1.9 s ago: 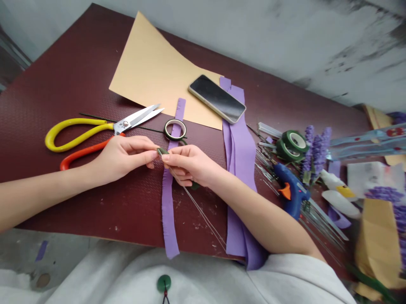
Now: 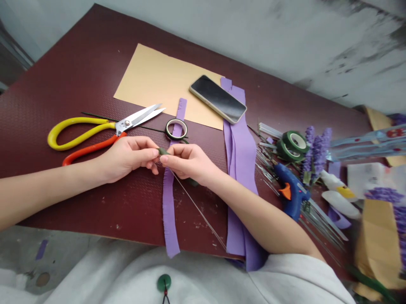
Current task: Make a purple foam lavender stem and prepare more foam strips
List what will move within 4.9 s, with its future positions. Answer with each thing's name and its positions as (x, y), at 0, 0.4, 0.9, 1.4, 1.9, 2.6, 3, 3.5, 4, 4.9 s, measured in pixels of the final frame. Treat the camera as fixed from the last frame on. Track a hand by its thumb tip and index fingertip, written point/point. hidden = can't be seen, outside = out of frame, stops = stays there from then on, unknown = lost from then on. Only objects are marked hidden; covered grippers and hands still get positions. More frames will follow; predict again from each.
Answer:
thin metal wire bundle: (192, 199) (192, 202) (195, 199) (200, 192) (200, 193) (196, 195) (196, 197) (191, 196) (191, 199) (197, 197)
left hand: (165, 157)/(158, 156) (162, 158)/(160, 160) (161, 157)/(160, 157) (161, 152)/(161, 152) (161, 151)/(159, 155) (161, 151)/(157, 158) (159, 154)/(158, 161) (157, 152)/(148, 164) (157, 154)/(139, 167) (161, 156)/(158, 155)
right hand: (157, 158)/(170, 165) (161, 162)/(162, 160) (163, 162)/(162, 162) (163, 151)/(173, 152) (163, 154)/(170, 155) (161, 158)/(167, 159) (161, 157)/(166, 159) (162, 157)/(165, 159) (160, 163)/(162, 164) (161, 154)/(165, 159)

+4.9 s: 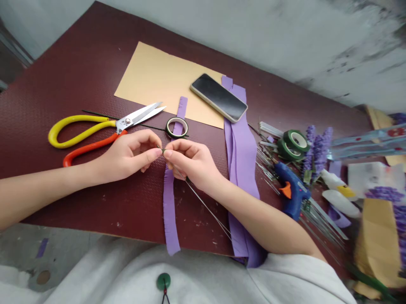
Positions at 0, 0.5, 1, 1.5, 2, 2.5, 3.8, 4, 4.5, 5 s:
thin metal wire bundle: (197, 195) (197, 191) (197, 192) (197, 192) (196, 193) (194, 196) (194, 197) (192, 199) (208, 196) (214, 193)
left hand: (162, 154)/(159, 153) (153, 153)/(170, 138) (155, 152)/(169, 140) (157, 145)/(166, 138) (154, 148)/(155, 153) (155, 152)/(152, 161) (161, 152)/(153, 159) (160, 151)/(152, 159) (161, 148)/(149, 159) (160, 146)/(148, 158)
right hand: (162, 152)/(166, 157) (169, 145)/(172, 150) (168, 144)/(172, 150) (166, 147)/(171, 152) (163, 152)/(166, 156) (162, 157)/(166, 163) (160, 155)/(164, 164) (160, 158)/(169, 167) (160, 155)/(166, 165) (161, 155)/(172, 162)

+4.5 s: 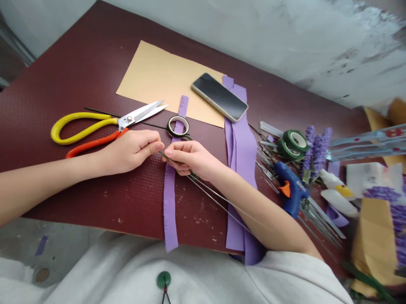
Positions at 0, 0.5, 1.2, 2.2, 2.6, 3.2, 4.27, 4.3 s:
thin metal wire bundle: (208, 193) (214, 189) (207, 188) (223, 111) (231, 98) (241, 88) (247, 191) (247, 191)
left hand: (163, 145)/(150, 156) (161, 143)/(150, 155) (155, 155)/(160, 160) (167, 154)/(160, 163) (168, 157)/(162, 164) (168, 161)/(158, 162) (162, 158)/(148, 171) (162, 157)/(149, 171)
right hand: (162, 152)/(167, 162) (163, 152)/(173, 159) (163, 152)/(169, 161) (168, 148)/(169, 150) (168, 149)/(166, 152) (170, 151)/(171, 154) (182, 168)/(174, 158) (183, 167)/(174, 158)

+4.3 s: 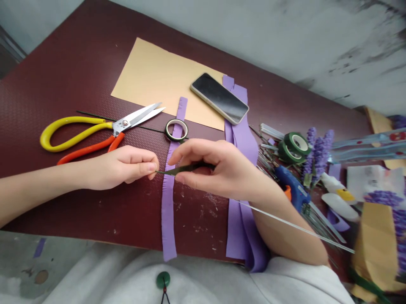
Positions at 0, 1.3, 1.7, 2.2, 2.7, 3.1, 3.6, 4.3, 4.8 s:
thin metal wire bundle: (251, 207) (258, 202) (255, 207) (240, 140) (223, 123) (226, 113) (227, 114) (231, 100) (230, 99)
left hand: (160, 167)/(145, 181) (159, 166)/(134, 183) (161, 183)/(163, 165) (162, 168)/(155, 176) (162, 168)/(151, 170) (166, 163)/(159, 172) (164, 162)/(151, 165) (165, 161)/(155, 172) (166, 164)/(155, 169)
right hand: (181, 179)/(172, 169) (178, 176)/(174, 164) (171, 174)/(169, 160) (173, 166)/(166, 158) (167, 159)/(166, 157) (170, 157)/(163, 154) (169, 156)/(166, 152) (168, 157)/(165, 158) (173, 154)/(173, 151)

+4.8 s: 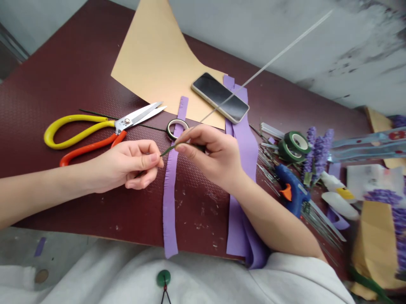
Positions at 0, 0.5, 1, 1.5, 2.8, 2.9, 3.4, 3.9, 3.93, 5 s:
thin metal wire bundle: (232, 96) (219, 107) (218, 107) (210, 115) (203, 119) (202, 120) (197, 125) (193, 129) (192, 129) (181, 138)
left hand: (168, 160)/(157, 166) (167, 154)/(160, 162) (167, 156)/(157, 167) (169, 154)/(157, 164) (167, 154)/(159, 165) (168, 156)/(159, 159) (169, 155)/(158, 160) (167, 156)/(156, 160) (166, 156)/(156, 159) (163, 150)/(157, 162)

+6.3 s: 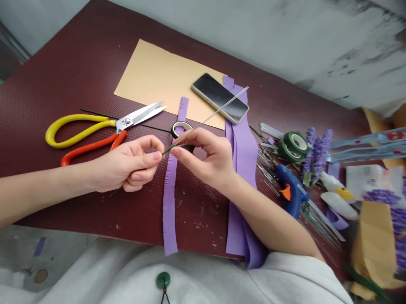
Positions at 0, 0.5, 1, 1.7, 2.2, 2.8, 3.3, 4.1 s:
thin metal wire bundle: (180, 141) (180, 144) (171, 146) (167, 149) (161, 147) (163, 157) (163, 159) (163, 162)
dark green floral tape roll: (183, 132) (183, 136) (185, 140) (187, 140) (192, 136) (222, 152) (242, 160) (187, 135)
left hand: (169, 157)/(159, 157) (168, 157)/(160, 161) (170, 159)/(157, 165) (167, 158)/(156, 161) (159, 154)/(154, 156) (163, 162)/(157, 166) stops
right hand: (171, 152)/(175, 150) (174, 155)/(178, 149) (170, 154)/(179, 152) (170, 153)/(179, 149) (208, 138)/(195, 119) (214, 139)/(211, 137) (217, 157)/(206, 162) (202, 155)/(190, 129)

